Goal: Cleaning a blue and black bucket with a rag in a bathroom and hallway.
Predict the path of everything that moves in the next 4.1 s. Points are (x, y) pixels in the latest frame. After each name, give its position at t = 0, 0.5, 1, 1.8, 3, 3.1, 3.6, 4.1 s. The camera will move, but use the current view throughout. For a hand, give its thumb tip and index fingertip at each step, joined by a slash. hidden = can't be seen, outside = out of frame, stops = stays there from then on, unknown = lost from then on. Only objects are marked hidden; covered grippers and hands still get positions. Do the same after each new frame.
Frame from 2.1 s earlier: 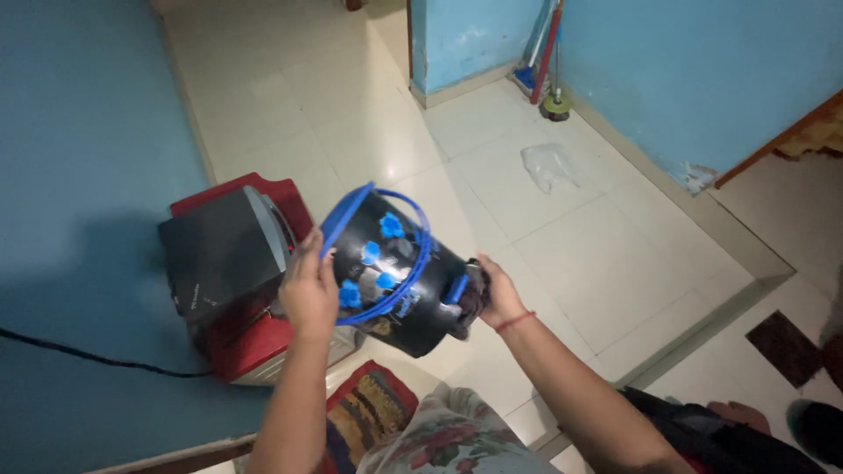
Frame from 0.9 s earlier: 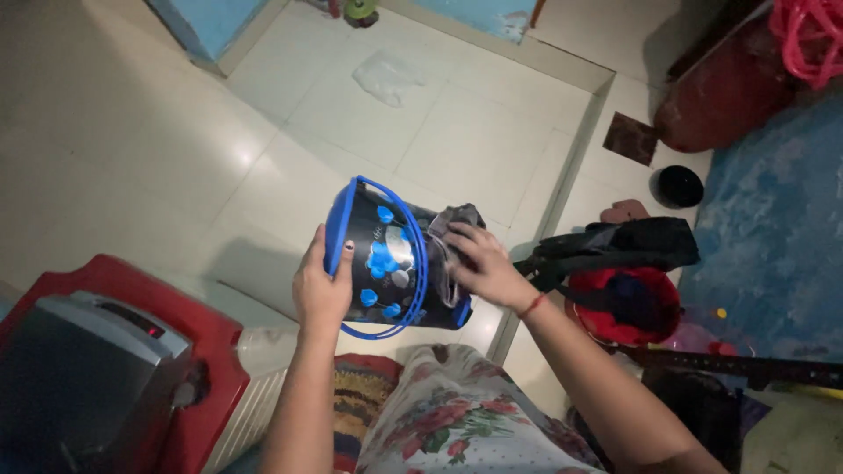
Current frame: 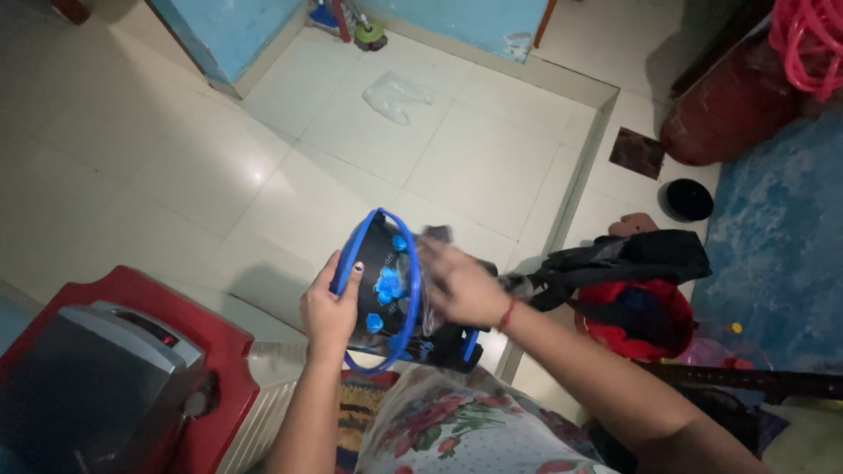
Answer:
black floral bucket with blue lid: (406, 292) (406, 275) (415, 309) (412, 309) (405, 298) (406, 301) (413, 318) (416, 321)
dark gray cloth rag: (439, 274) (382, 292) (394, 315) (406, 261) (445, 279) (439, 279) (461, 281) (415, 297)
left hand: (361, 266)/(338, 251) (357, 264)/(328, 245) (364, 281)/(341, 264) (369, 296)/(344, 272) (342, 313)/(311, 296) (341, 317)/(312, 302) (352, 335)/(326, 308) (367, 327)/(342, 302)
right hand: (429, 290)/(421, 264) (394, 328)/(362, 293) (390, 329)/(368, 292) (412, 270)/(403, 238) (441, 255)/(447, 242) (435, 255)/(436, 240) (438, 246)/(441, 243) (396, 333)/(375, 306)

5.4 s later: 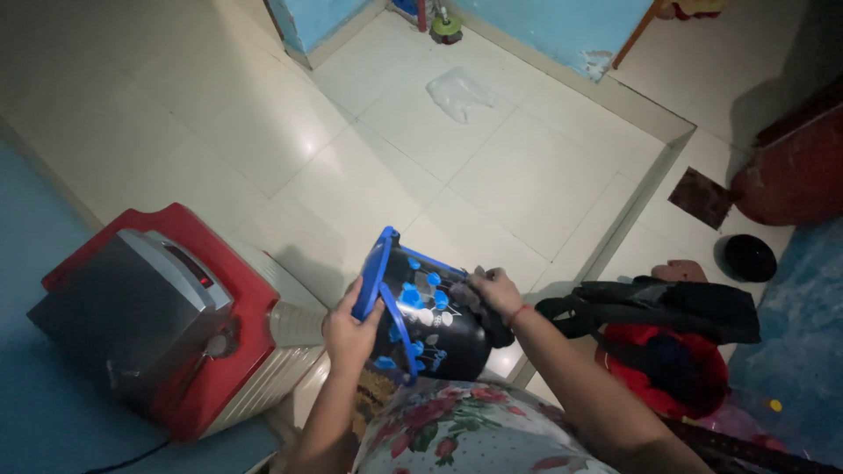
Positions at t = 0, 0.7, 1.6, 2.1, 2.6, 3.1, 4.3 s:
black floral bucket with blue lid: (428, 312) (394, 265) (405, 269) (386, 261) (389, 246) (397, 256) (365, 246)
dark gray cloth rag: (485, 308) (483, 269) (452, 237) (447, 260) (470, 294) (487, 282) (443, 240)
left hand: (382, 302)/(359, 276) (331, 263)/(312, 253) (353, 262)/(327, 245) (328, 266)/(297, 248) (347, 281)/(303, 248) (306, 307)/(337, 308) (328, 291)/(330, 295)
right hand: (470, 277)/(488, 273) (489, 241)/(486, 225) (398, 252)/(401, 205) (433, 284)/(430, 257) (474, 264)/(473, 256) (492, 250)/(486, 245) (432, 261)/(445, 226)

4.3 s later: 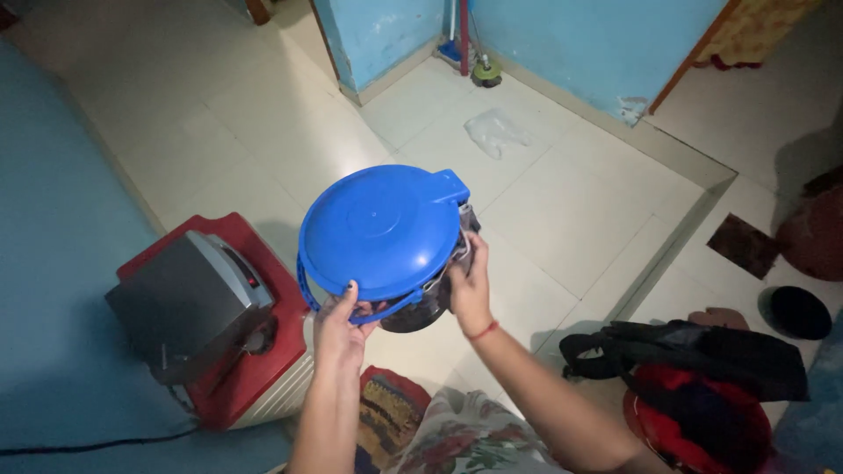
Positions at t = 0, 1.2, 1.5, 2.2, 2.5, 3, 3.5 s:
black floral bucket with blue lid: (390, 246) (392, 299) (407, 288) (400, 289) (409, 297) (431, 295) (422, 294)
dark gray cloth rag: (462, 246) (459, 273) (473, 278) (404, 234) (405, 251) (458, 247) (429, 229)
left hand: (353, 285)/(354, 290) (382, 306)/(385, 305) (379, 303)/(382, 303) (389, 286)/(391, 280) (384, 288)/(387, 280) (403, 277)/(407, 278) (395, 273)/(403, 278)
right hand: (450, 265)/(465, 233) (421, 302)/(420, 268) (460, 338)/(451, 300) (399, 254)/(396, 236) (398, 283)/(393, 255) (452, 224)/(449, 219) (417, 258)/(423, 231)

